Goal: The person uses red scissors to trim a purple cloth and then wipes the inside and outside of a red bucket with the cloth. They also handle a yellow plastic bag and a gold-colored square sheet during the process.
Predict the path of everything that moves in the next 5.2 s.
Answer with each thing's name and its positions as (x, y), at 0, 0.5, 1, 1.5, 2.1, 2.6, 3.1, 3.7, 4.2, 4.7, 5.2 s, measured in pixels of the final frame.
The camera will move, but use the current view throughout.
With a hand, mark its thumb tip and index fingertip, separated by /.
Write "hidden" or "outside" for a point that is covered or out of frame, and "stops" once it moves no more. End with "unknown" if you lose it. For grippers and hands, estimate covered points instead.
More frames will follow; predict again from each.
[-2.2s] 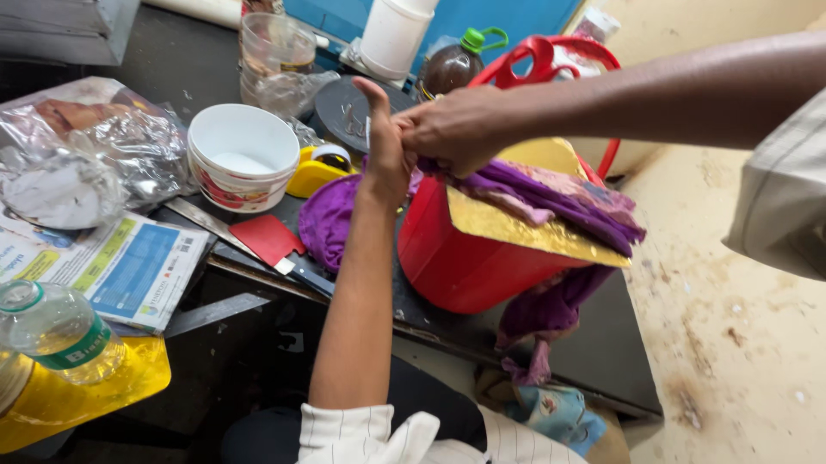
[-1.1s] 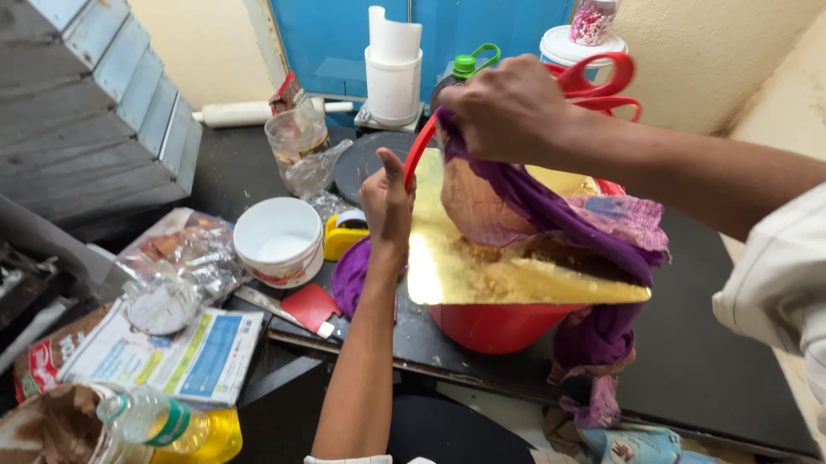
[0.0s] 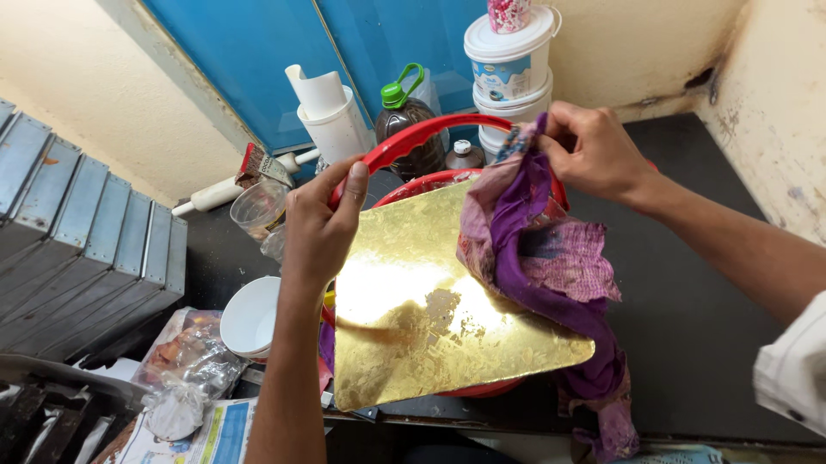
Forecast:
red plastic bucket: (458, 277) (469, 297) (451, 364) (456, 385) (452, 398) (436, 413) (426, 415) (452, 400) (446, 403) (438, 406) (437, 407)
purple and pink cloth: (536, 251) (500, 267) (488, 272) (485, 289) (492, 299) (477, 305) (469, 299) (467, 305) (467, 305) (467, 305) (466, 295)
red-handled scissors: (632, 151) (579, 145) (577, 171) (533, 254) (567, 240) (600, 226) (560, 287) (496, 275) (485, 281) (539, 255) (500, 254)
left hand: (361, 166)/(366, 157) (355, 173)/(361, 161) (350, 178)/(359, 167) (341, 184)/(353, 206) (347, 200)/(356, 220) (351, 195)/(362, 200) (377, 215)/(357, 215) (392, 205)/(352, 215) (356, 185)/(346, 211) (350, 177)/(345, 199) (348, 176)/(345, 202)
right hand: (536, 138)/(543, 141) (442, 148)/(441, 140) (434, 153)/(437, 148) (424, 195)/(434, 189) (468, 209)/(466, 195) (461, 235)/(444, 193) (448, 255)/(439, 235) (530, 255)/(507, 241) (528, 300)/(482, 261) (593, 291)/(546, 229) (522, 276)/(499, 232)

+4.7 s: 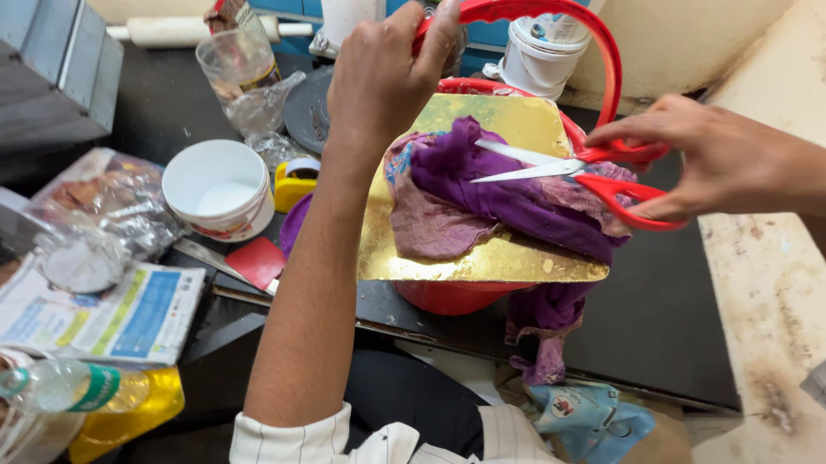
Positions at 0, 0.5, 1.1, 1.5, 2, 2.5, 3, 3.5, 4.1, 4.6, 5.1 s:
red plastic bucket: (458, 284) (462, 282) (463, 291) (468, 283) (460, 285) (464, 288) (476, 282) (471, 284) (434, 287) (462, 285) (485, 287)
purple and pink cloth: (497, 200) (499, 193) (511, 156) (495, 115) (494, 122) (504, 136) (497, 127) (500, 167) (484, 172) (503, 177) (544, 197)
red-handled scissors: (583, 170) (552, 159) (591, 142) (535, 140) (522, 157) (573, 143) (538, 155) (568, 177) (579, 173) (575, 154) (622, 189)
left hand: (450, 11)/(420, 45) (459, 4)/(426, 44) (447, 18)/(415, 67) (462, 18)/(425, 66) (459, 20)/(423, 70) (453, 23)/(420, 76) (458, 33)/(416, 76) (459, 52)/(425, 92) (473, 59)/(426, 97) (464, 40)/(420, 87) (470, 43)/(420, 87)
right hand: (626, 213)/(597, 147) (569, 183)/(554, 137) (589, 180)/(599, 123) (529, 188)/(556, 118) (518, 203)/(544, 128) (574, 182)/(597, 120) (540, 193)/(552, 141) (557, 204)/(572, 147) (600, 209)/(604, 147) (584, 193)/(586, 142) (621, 218)/(640, 171)

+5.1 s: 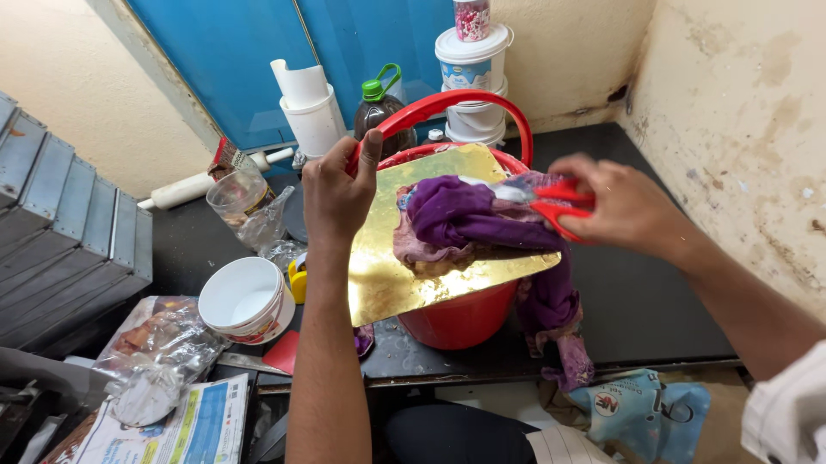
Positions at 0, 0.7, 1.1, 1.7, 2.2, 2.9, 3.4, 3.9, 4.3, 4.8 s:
purple and pink cloth: (478, 222) (468, 219) (480, 226) (480, 226) (480, 226) (462, 210) (447, 230) (447, 213) (466, 195) (470, 207)
red-handled scissors: (542, 197) (552, 172) (677, 215) (651, 295) (627, 313) (606, 310) stops
left hand: (378, 133)/(359, 172) (373, 129)/(353, 172) (373, 133)/(357, 174) (373, 128)/(354, 168) (375, 134)/(355, 177) (363, 138)/(359, 179) (356, 134)/(368, 163) (360, 135)/(363, 171) stops
right hand: (556, 220)/(558, 179) (556, 191)/(538, 184) (694, 244)/(681, 196) (650, 312)/(677, 282) (640, 301)/(637, 299) (470, 159)/(460, 155) (392, 169)/(379, 148) (403, 155)/(396, 129) (442, 115)/(438, 91) (415, 159)/(406, 133)

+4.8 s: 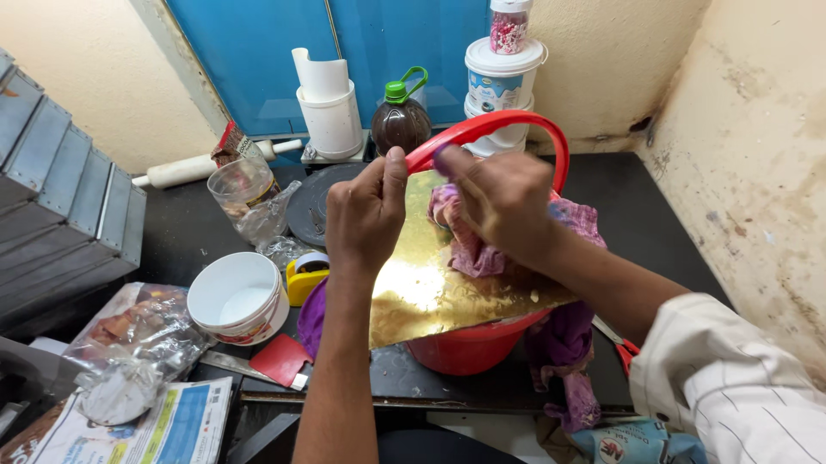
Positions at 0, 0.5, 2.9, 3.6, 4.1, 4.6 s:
red plastic bucket: (471, 338) (486, 324) hidden (665, 226) stops
purple and pink cloth: (516, 245) (537, 215) (726, 320) (684, 308) (754, 275) (686, 332)
right hand: (450, 179)/(446, 151) (508, 133)/(508, 112) (775, 254)/(779, 255) (641, 274)/(625, 269) (763, 327)/(693, 282) (716, 311)/(721, 319)

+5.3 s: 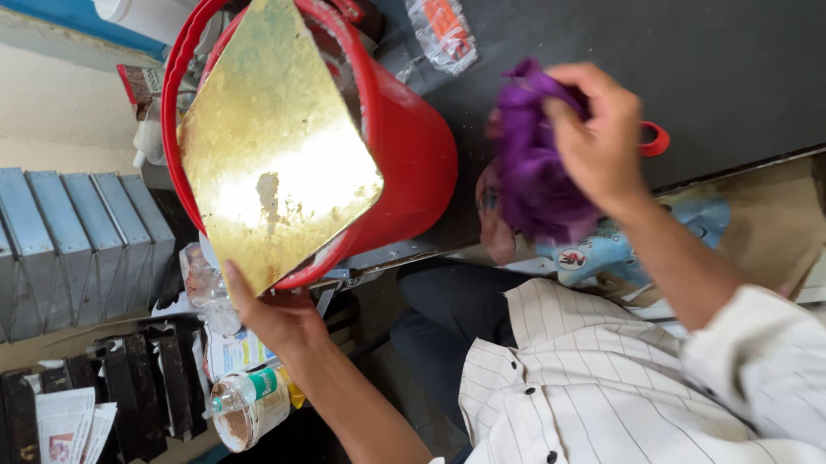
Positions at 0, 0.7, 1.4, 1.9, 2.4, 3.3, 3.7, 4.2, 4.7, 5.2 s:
red plastic bucket: (374, 168) (359, 147) (268, 144) (258, 149) (298, 183) (396, 144) (339, 137) (336, 192) (317, 173) (331, 156)
gold square board: (275, 155) (282, 158) (304, 164) (318, 165) (319, 160) (355, 95) (347, 97) (346, 112) (344, 82) (366, 58)
purple and pink cloth: (536, 161) (450, 147) (478, 125) (507, 152) (539, 182) (520, 99) (511, 101) (531, 84) (530, 36) (510, 109)
left hand: (223, 271)/(234, 248) (252, 257)/(250, 222) (224, 284)/(241, 239) (230, 313)/(258, 279) (218, 284)/(245, 238) (232, 208)/(265, 158) (254, 185)/(275, 167) (246, 199)/(288, 167) (273, 187)/(311, 166) (303, 160)/(342, 152)
right hand: (544, 97)/(538, 79) (415, 128)/(410, 125) (459, 50)/(465, 65) (470, 16)/(486, 11) (506, 91)/(505, 92) (495, 11)/(486, 8) (493, 62)/(491, 58) (498, 3)/outside (499, 39)/(515, 15) (502, 67)/(500, 46)

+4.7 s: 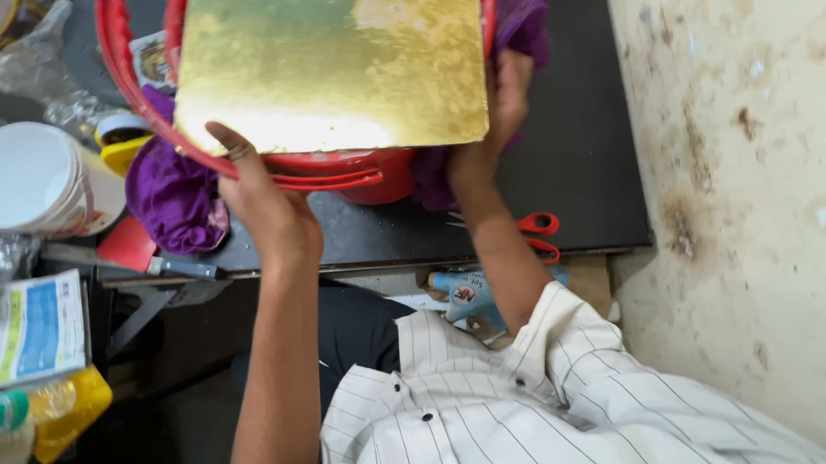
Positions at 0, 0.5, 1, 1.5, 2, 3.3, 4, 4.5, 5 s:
red plastic bucket: (361, 142) (373, 134) (391, 127) (416, 121) (442, 85) (425, 93) (411, 80) (413, 67) (410, 58)
gold square board: (333, 64) (368, 54) (386, 52) (436, 48) (446, 33) (436, 11) outside outside outside
purple and pink cloth: (497, 110) (459, 159) (470, 148) (484, 163) (465, 147) (460, 182) (449, 151) (456, 140) (457, 131)
left hand: (216, 138)/(257, 133) (275, 122)/(303, 132) (227, 97)/(291, 88) (321, 68)/(321, 70) (356, 67)/(393, 89) (344, 44)/(350, 52) (291, 4)/(343, 61) outside outside
right hand: (477, 100)/(487, 88) (465, 122)/(467, 105) (486, 115)/(496, 94) (530, 79)/(538, 60) (511, 88)/(519, 71) (473, 130)/(483, 115) (499, 72)/(498, 50) (496, 76)/(500, 56) (494, 81)/(497, 58)

